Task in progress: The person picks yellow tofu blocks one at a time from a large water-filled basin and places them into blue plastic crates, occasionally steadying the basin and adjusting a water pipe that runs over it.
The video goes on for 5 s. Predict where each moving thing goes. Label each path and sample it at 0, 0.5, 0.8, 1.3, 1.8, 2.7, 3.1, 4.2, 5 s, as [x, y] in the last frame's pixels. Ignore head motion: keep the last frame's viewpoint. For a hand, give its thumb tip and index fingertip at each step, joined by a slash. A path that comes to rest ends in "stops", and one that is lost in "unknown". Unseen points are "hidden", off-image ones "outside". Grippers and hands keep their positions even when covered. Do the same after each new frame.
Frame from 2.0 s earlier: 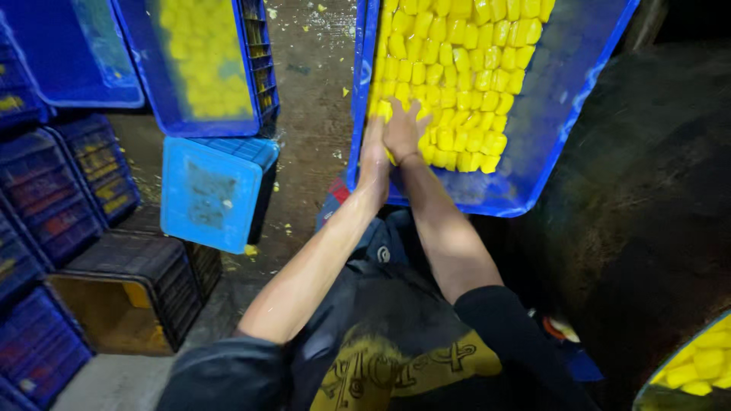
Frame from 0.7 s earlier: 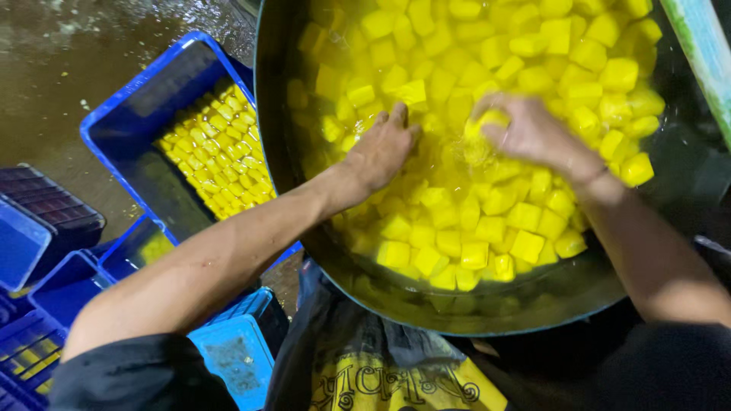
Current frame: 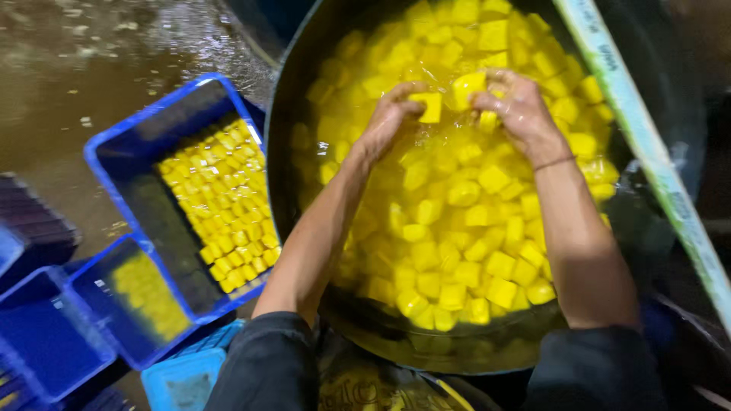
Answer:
stack of yellow tofu blocks: [426, 107] [460, 109] [371, 63] [226, 130] [242, 256] hidden hidden hidden hidden
left hand: [420, 106]/[429, 88] [434, 88]/[451, 81] [340, 55]/[356, 33] [193, 128]/[206, 98] [230, 230]/[239, 222] [260, 189]/[249, 184] [402, 223]/[415, 210] [453, 132]/[452, 109] [422, 92]/[419, 78]
right hand: [474, 98]/[476, 76] [458, 98]/[470, 69] [405, 64]/[413, 71] [314, 174]/[310, 145] [226, 277]/[227, 241] [232, 271]/[243, 242] [419, 247]/[426, 220] [500, 127]/[512, 106] [336, 65]/[324, 51]

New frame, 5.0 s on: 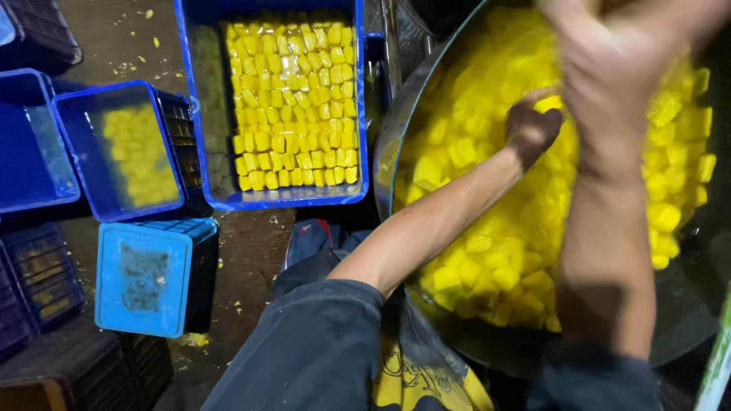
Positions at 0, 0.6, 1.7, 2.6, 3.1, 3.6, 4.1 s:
stack of yellow tofu blocks: hidden hidden [564, 144] [458, 24] [312, 135] [263, 150] hidden
left hand: [559, 99]/[559, 84] [514, 189]/[530, 181] [561, 111]/[575, 111] outside [304, 122]/[336, 112] [294, 172]/[282, 151] [303, 112]/[278, 81]
right hand: [582, 31]/[575, 8] [510, 216]/[532, 206] [569, 154]/[586, 144] [527, 183]/[523, 156] [285, 141]/[304, 85] [235, 139]/[264, 115] [278, 166]/[284, 142]

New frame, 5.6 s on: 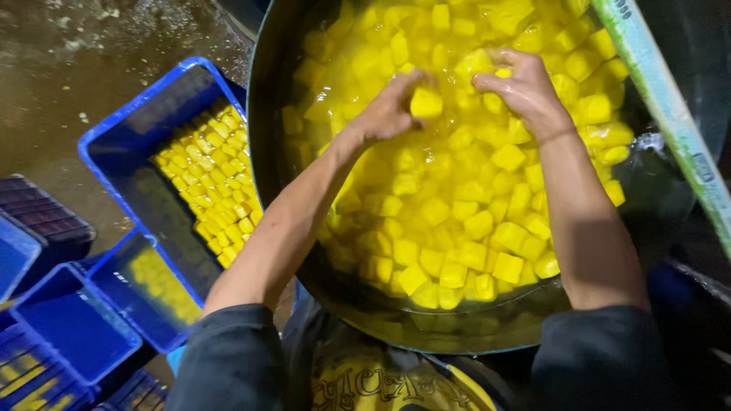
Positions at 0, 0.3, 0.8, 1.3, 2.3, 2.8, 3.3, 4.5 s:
stack of yellow tofu blocks: [426, 103] [458, 93] [419, 68] [248, 107] [241, 218] hidden hidden hidden
left hand: [423, 125]/[431, 90] [442, 62]/[458, 54] [391, 50]/[411, 40] [197, 90]/[219, 70] [208, 201]/[233, 190] [242, 162]/[227, 152] [379, 226]/[394, 217] [434, 52]/[442, 43]
right hand: [467, 78]/[477, 51] [467, 102]/[470, 81] [448, 96]/[450, 73] [386, 188]/[385, 158] [233, 201]/[243, 176] [218, 262]/[222, 238] [449, 215]/[444, 210] [469, 89]/[472, 69]

